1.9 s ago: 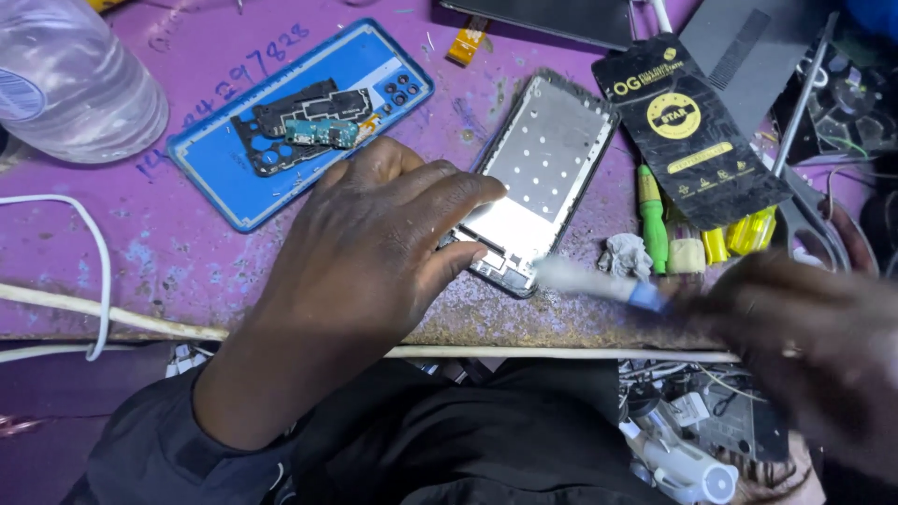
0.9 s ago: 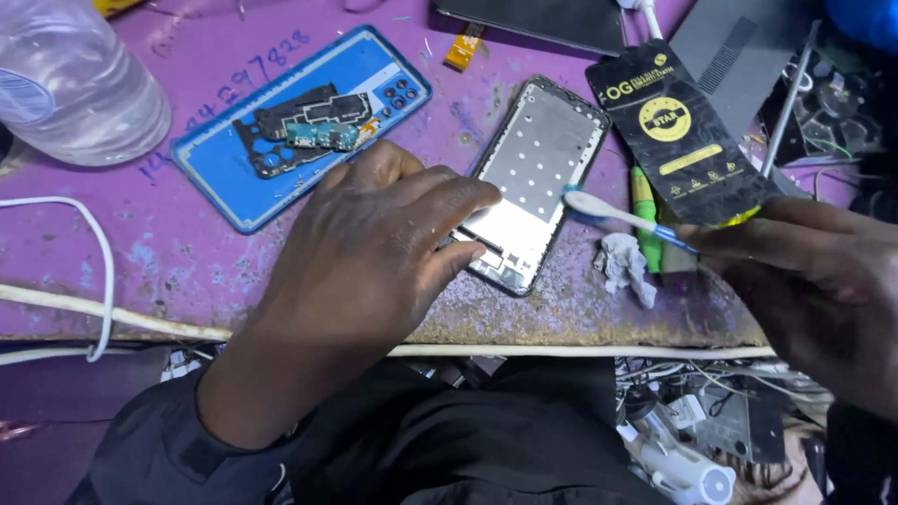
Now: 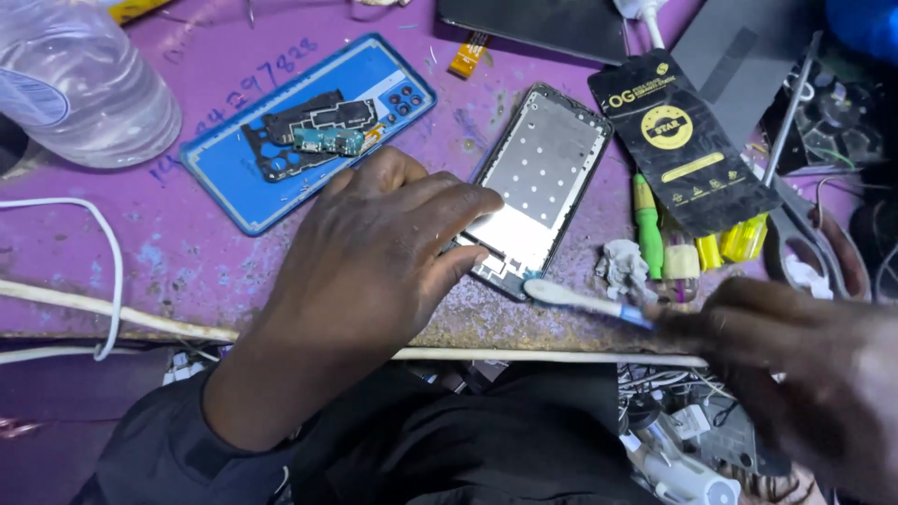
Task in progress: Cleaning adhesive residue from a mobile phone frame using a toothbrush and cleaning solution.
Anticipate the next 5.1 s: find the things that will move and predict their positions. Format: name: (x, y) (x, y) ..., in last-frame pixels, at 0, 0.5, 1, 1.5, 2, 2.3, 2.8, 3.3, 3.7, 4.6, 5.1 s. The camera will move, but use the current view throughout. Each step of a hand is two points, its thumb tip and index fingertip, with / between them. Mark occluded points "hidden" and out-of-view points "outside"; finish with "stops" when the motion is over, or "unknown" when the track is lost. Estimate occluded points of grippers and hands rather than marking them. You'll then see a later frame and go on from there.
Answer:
white and blue toothbrush: (636, 316) (667, 271) (617, 301) (627, 299) (599, 298) (604, 302) (630, 303) (663, 304) (559, 292) (561, 300) (646, 317)
left hand: (484, 261)/(494, 203) (480, 260)/(493, 205) (486, 265)/(494, 215) (486, 263)/(494, 213) (489, 265)/(494, 216) (488, 264)/(496, 216) (488, 264)/(494, 216) (490, 262)/(494, 219) (438, 241)/(500, 211) (460, 228)/(496, 204) (456, 235)/(497, 206)
right hand: (721, 346)/(653, 317) (724, 307)/(694, 285) (669, 330)/(626, 301) (706, 315)/(657, 293) (683, 324)/(620, 302) (682, 324)/(619, 295) (688, 326)/(635, 307) (734, 331)/(688, 297) (636, 336)/(567, 287) (649, 351)/(570, 297) (695, 358)/(661, 323)

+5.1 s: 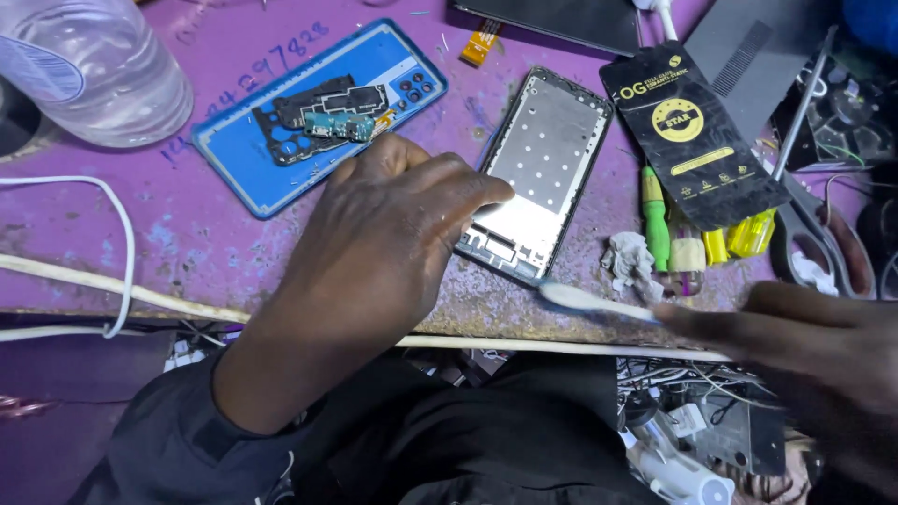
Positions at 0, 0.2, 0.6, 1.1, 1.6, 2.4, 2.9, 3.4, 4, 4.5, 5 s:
white and blue toothbrush: (652, 314) (625, 298) (562, 290) (544, 280) (590, 308) (573, 301) (606, 302) (581, 300) (638, 313) (731, 313) (742, 227)
phone frame with silver metal plate: (536, 175) (534, 175) (539, 174) (538, 168) (538, 175) (538, 178) (539, 179) (542, 178) (541, 180) (551, 186) (558, 163)
left hand: (467, 227)/(508, 200) (470, 228)/(509, 197) (463, 229)/(508, 201) (474, 222)/(510, 199) (464, 223)/(509, 200) (467, 224)/(506, 203) (468, 228)/(508, 207) (472, 230)/(507, 207) (472, 222)/(505, 207) (510, 221)/(521, 148) (569, 239)/(523, 84)
right hand: (701, 356)/(667, 321) (715, 355)/(647, 294) (658, 351)/(572, 293) (644, 345)/(558, 288) (675, 365)/(599, 307) (667, 354)/(574, 293) (705, 349)/(609, 293) (671, 347)/(585, 297) (727, 368)/(633, 302) (752, 356)/(744, 293) (738, 302)/(717, 258)

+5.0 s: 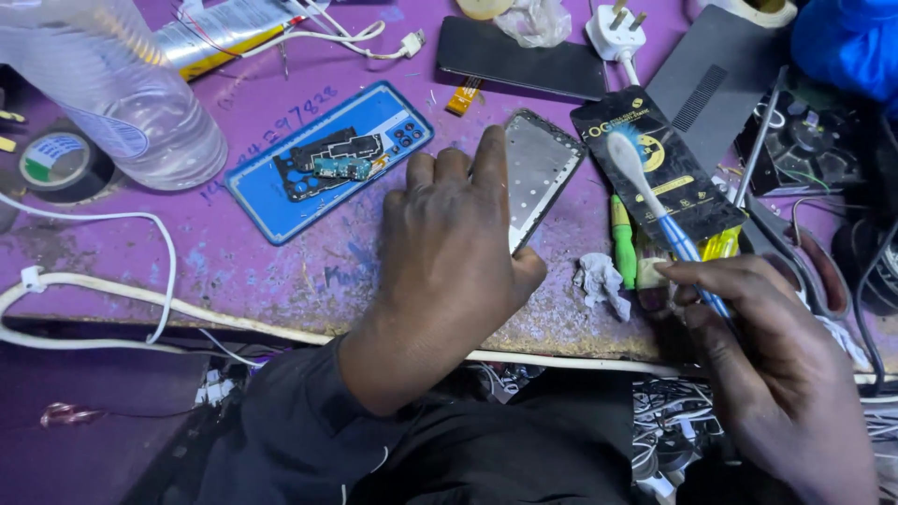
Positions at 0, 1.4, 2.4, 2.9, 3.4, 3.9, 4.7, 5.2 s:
white and blue toothbrush: (676, 238) (571, 155) stops
phone frame with silver metal plate: (522, 189) (448, 118) (476, 116) (480, 123) (475, 135) (497, 156) (508, 192) (492, 183)
left hand: (539, 256)/(489, 124) (490, 247)/(398, 123) (502, 257)/(414, 116) (504, 260)/(421, 146) (530, 253)/(480, 190) (550, 264)/(521, 228) (559, 269)/(527, 226) (552, 267)/(522, 231)
right hand: (687, 308)/(667, 269) (533, 238)/(546, 169) (555, 247)/(565, 179) (558, 256)/(582, 182) (545, 252)/(575, 156) (563, 243)/(584, 191) (569, 243)/(594, 202) (570, 242)/(592, 201)

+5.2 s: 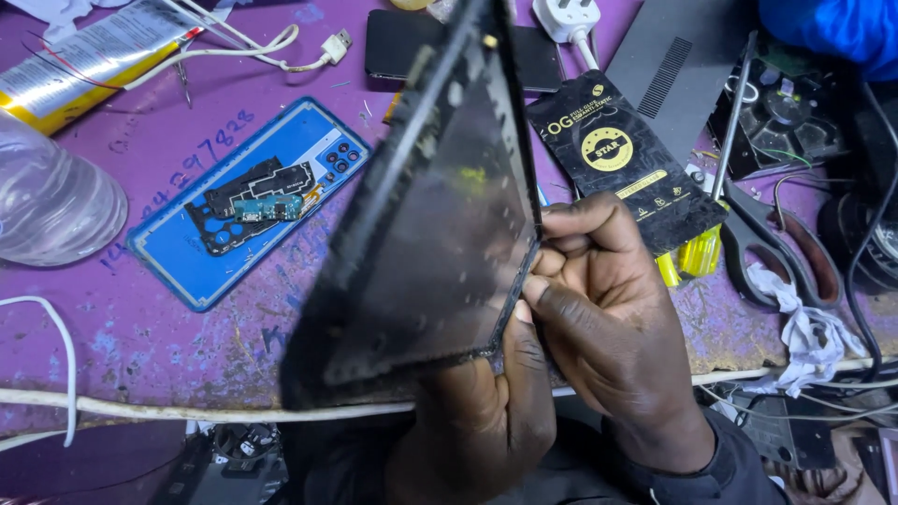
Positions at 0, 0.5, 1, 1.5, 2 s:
phone frame with silver metal plate: (435, 224) (468, 235) (581, 282) (543, 284) (551, 295)
left hand: (516, 313)/(477, 277) (525, 302)/(504, 230) (537, 340)/(531, 216) (528, 279)/(550, 214) (538, 280)/(561, 240)
right hand: (533, 281)/(553, 230) (533, 273)/(553, 233) (547, 246)/(562, 215) (549, 261)/(562, 220) (545, 267)/(565, 256)

